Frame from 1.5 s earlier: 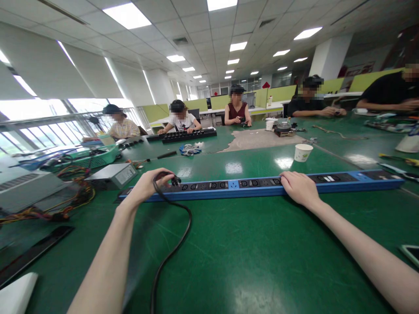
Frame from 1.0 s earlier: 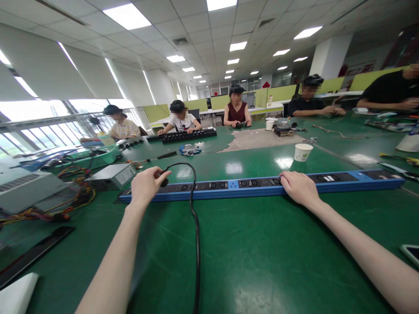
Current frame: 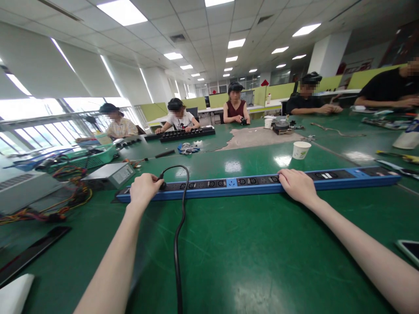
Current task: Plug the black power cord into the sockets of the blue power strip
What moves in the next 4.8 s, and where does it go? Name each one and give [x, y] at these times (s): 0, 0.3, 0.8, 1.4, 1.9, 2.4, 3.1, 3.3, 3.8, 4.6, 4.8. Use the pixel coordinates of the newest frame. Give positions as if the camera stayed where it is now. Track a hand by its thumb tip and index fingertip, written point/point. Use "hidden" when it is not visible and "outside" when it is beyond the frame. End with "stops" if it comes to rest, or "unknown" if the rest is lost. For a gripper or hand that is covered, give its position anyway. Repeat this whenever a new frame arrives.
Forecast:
black power cord: [184, 212] [184, 212] [184, 215] [186, 217] [186, 213] [187, 213] [187, 213] [187, 213] [188, 215] [193, 210] [194, 212]
left hand: [163, 180]/[158, 181] [163, 179]/[158, 182] [167, 179]/[164, 180] [167, 181]/[161, 182] [167, 171]/[161, 174] [173, 177]/[167, 179] [174, 176]/[168, 178] [173, 177]/[167, 180] [176, 178]/[170, 181] [185, 175]/[188, 171] [192, 180]/[197, 176]

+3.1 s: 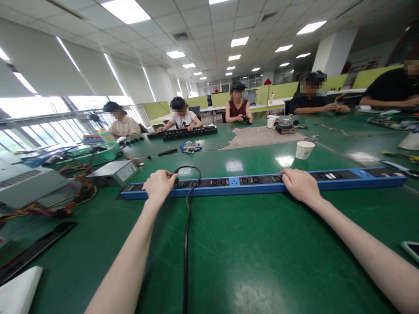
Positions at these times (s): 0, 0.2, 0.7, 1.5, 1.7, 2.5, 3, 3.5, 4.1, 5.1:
left hand: [177, 174]/[171, 176] [176, 175]/[170, 178] [179, 177]/[173, 179] [188, 173]/[191, 169] [195, 179]/[200, 174] [206, 181]/[205, 179] [203, 184]/[209, 180] [202, 186]/[209, 179] [199, 183]/[209, 182] [200, 184]/[211, 178]

